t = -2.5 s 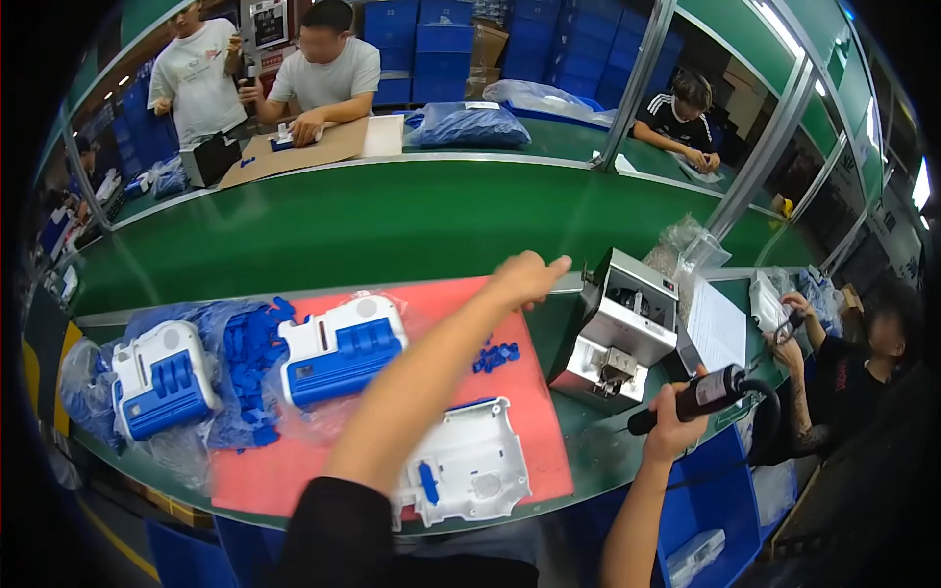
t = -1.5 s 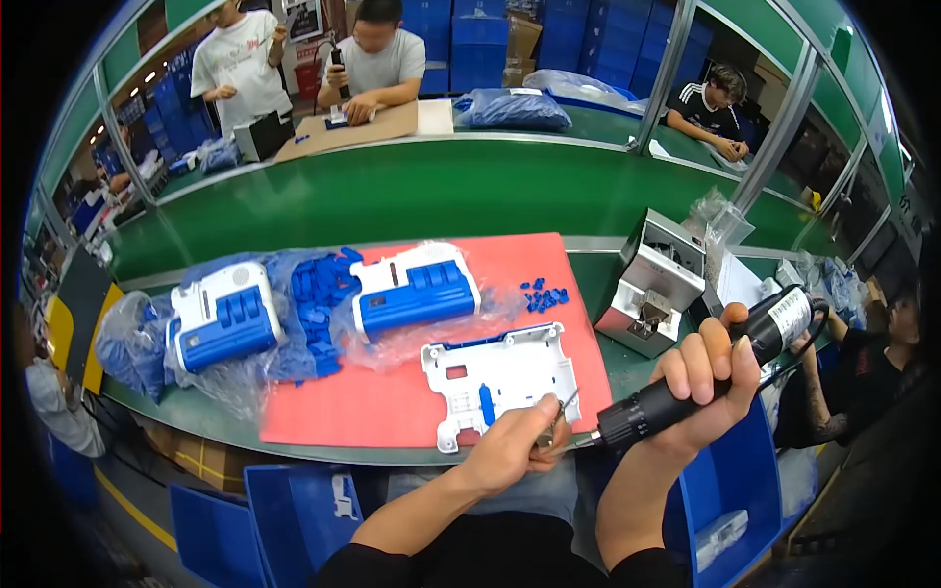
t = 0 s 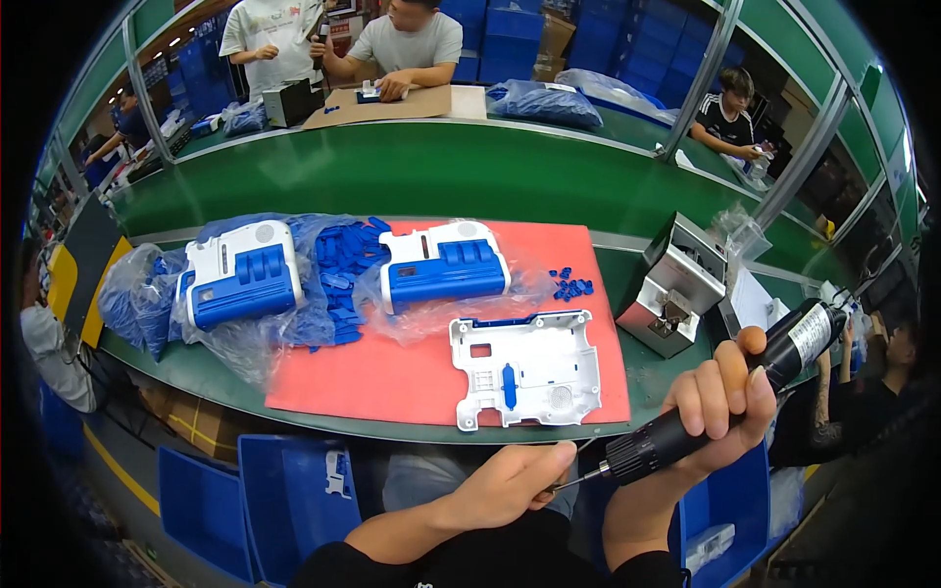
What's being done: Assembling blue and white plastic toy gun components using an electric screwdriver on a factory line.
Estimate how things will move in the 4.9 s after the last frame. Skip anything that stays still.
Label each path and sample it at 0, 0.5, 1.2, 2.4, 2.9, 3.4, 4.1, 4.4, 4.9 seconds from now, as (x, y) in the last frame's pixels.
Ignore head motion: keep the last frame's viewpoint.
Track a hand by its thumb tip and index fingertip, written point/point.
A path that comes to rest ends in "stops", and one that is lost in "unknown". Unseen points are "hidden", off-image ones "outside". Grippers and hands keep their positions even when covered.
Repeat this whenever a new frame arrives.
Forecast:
black electric screwdriver: (720, 394) (724, 398) (722, 409) (730, 423) (731, 432) (724, 424) (756, 359) (749, 364) (763, 284)
thin metal tool: (579, 448) (587, 461) (599, 479) (611, 490) (612, 491) (614, 499) (620, 239) (630, 239) (652, 238)
left hand: (568, 444)/(546, 495) (567, 467)/(541, 508) (584, 478)/(570, 510) (594, 488)/(582, 519) (592, 491)/(580, 521) (595, 493)/(580, 525) (629, 238)/(611, 267) (649, 221)/(629, 240) (539, 406)/(528, 383)
right hand: (760, 377)/(753, 333) (740, 397)/(737, 351) (761, 389)/(752, 358) (763, 415)/(765, 382) (765, 423)/(767, 388) (753, 426)/(754, 393) (736, 355)/(751, 328) (728, 359)/(741, 335) (743, 258)/(762, 249)

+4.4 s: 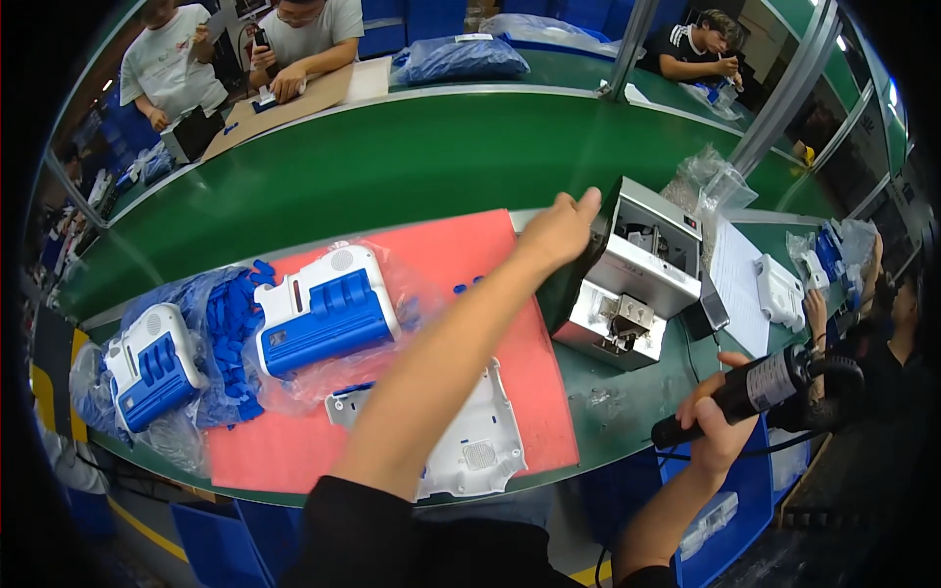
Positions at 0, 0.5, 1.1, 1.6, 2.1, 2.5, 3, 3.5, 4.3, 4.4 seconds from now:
black electric screwdriver: (735, 397) (759, 302) (663, 483) (440, 462) (441, 455) (741, 339) (691, 434) (488, 484) (467, 493) (472, 488)
white and blue toy gun shell: (448, 434) (448, 434) (440, 425) (450, 420) stops
thin metal tool: (561, 228) (582, 239) hidden hidden hidden hidden hidden hidden hidden hidden
left hand: (591, 192)/(571, 216) (433, 498)/(419, 469) (435, 512)/(420, 482) (453, 492)/(430, 464) (456, 490)/(434, 465) (450, 489)/(429, 469) (446, 495)/(438, 469) stops
right hand: (703, 398)/(726, 349) (729, 265)/(758, 241) (666, 462)/(738, 382) (380, 439)/(491, 368) (398, 419)/(415, 397) (721, 298)/(754, 276) (679, 393)/(740, 349) (463, 465)/(545, 398) (436, 465)/(488, 426) (443, 468)/(496, 430)

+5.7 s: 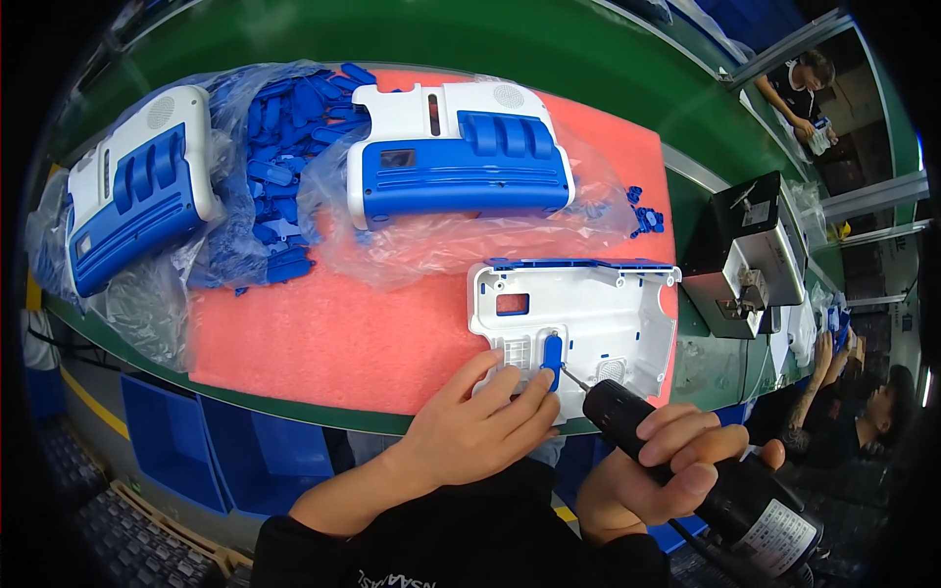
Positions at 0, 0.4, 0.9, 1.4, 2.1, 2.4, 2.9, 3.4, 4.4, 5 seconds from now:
black electric screwdriver: (701, 478) (703, 473) (701, 473) (704, 469) (760, 376) (823, 287) (788, 445) (725, 463) (691, 465) (831, 313)
white and blue toy gun shell: (572, 332) (572, 333) (573, 333) (574, 335) (557, 327) (552, 323) (573, 332) (574, 331) (573, 321) (571, 332)
left hand: (538, 430)/(548, 399) (540, 431)/(550, 400) (540, 431)/(550, 400) (539, 432)/(551, 400) (530, 420)/(534, 392) (517, 418)/(532, 397) (525, 424)/(545, 404) stops
right hand: (701, 473)/(780, 434) (713, 454)/(773, 414) (687, 463)/(774, 425) (697, 456)/(780, 423) (751, 352)/(785, 329) (834, 264)/(843, 269) (803, 422)/(836, 382) (699, 433)/(785, 371) (601, 418)/(679, 409) (837, 284)/(847, 290)

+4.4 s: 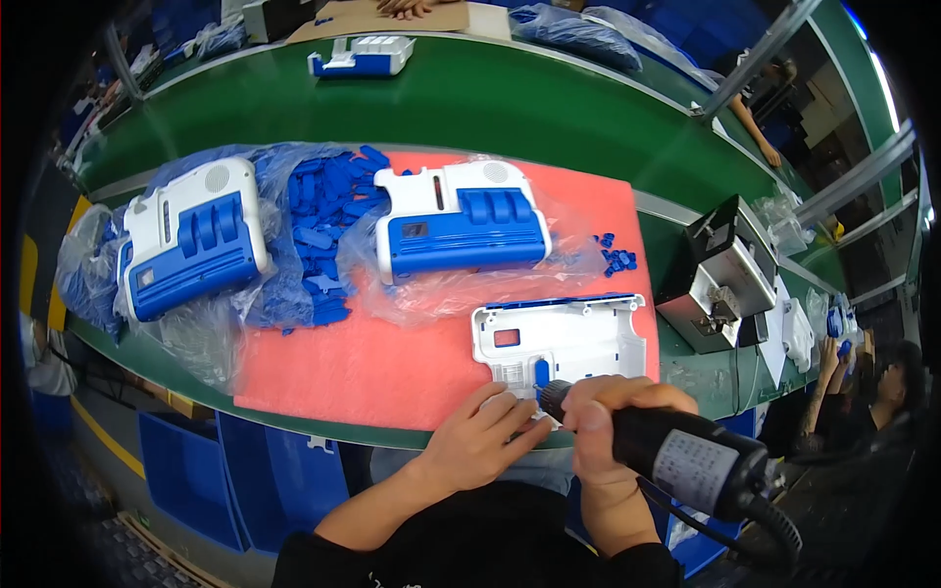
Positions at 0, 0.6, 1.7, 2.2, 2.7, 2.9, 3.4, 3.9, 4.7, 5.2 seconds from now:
black electric screwdriver: (654, 441) (800, 307) (829, 338) (827, 338) (796, 398) (734, 458) (658, 445) (657, 479) (755, 398) (761, 284)
white and blue toy gun shell: (559, 350) (541, 356) (544, 359) (537, 354) (544, 360) (557, 362) (561, 362) (560, 359) (463, 87) (402, 97)
left hand: (522, 442)/(544, 421) (525, 439)/(528, 414) (522, 441)/(525, 413) (519, 436)/(523, 411) (525, 440)/(526, 414) (530, 440)/(533, 413) (532, 444)/(535, 415) (534, 439)/(540, 409) (474, 121)/(473, 111) (440, 268)/(456, 197)
right hand: (574, 410)/(636, 397) (798, 279)/(812, 282) (845, 317)/(839, 331) (828, 305)/(845, 303) (796, 367)/(827, 350) (772, 467)/(782, 425) (634, 464)/(683, 435) (600, 455)/(648, 438) (730, 381)/(761, 362) (767, 360)/(802, 364)

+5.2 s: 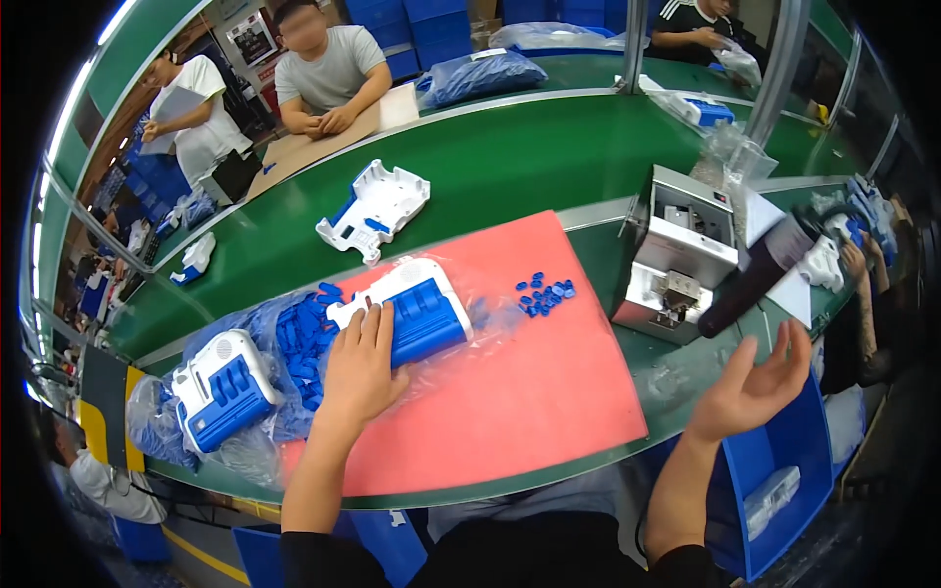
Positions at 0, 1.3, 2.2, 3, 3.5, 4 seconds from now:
black electric screwdriver: (757, 275) (757, 275) (757, 275) (757, 275) (757, 275) (754, 308)
white and blue toy gun shell: (403, 313) (472, 429) (482, 429) (472, 428) (477, 422) (500, 420)
clear plastic bag: (434, 359) (415, 325) (426, 331) stops
small blue plastic insert: hidden hidden (374, 455) (487, 451) (478, 443) (487, 443)
left hand: (401, 363)/(389, 306) (398, 388)/(393, 369) (368, 457)/(368, 447) (476, 500)/(458, 479) (497, 500)/(485, 477) (487, 484)/(492, 467)
right hand: (736, 336)/(782, 324) (499, 434)/(503, 422) (487, 458)/(485, 450) (496, 444)/(482, 424) (501, 432)/(494, 414) (707, 316)/(727, 270)

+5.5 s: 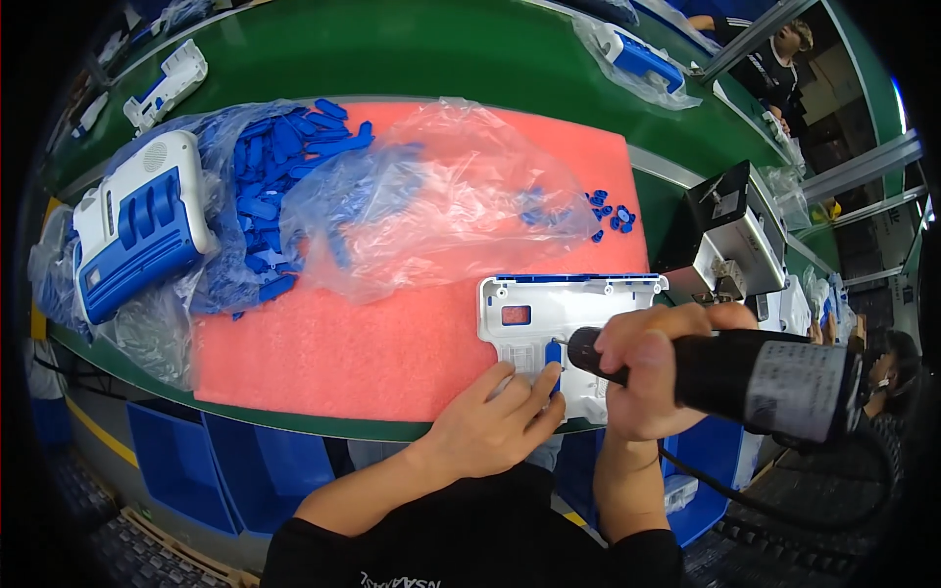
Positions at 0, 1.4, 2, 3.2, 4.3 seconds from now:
black electric screwdriver: (716, 375) (723, 433) (697, 450) (709, 430) (685, 445)
right hand: (646, 333)/(715, 285) (711, 405)/(776, 361) (610, 396)/(676, 388) (670, 391)/(747, 339) (645, 408)/(727, 363)

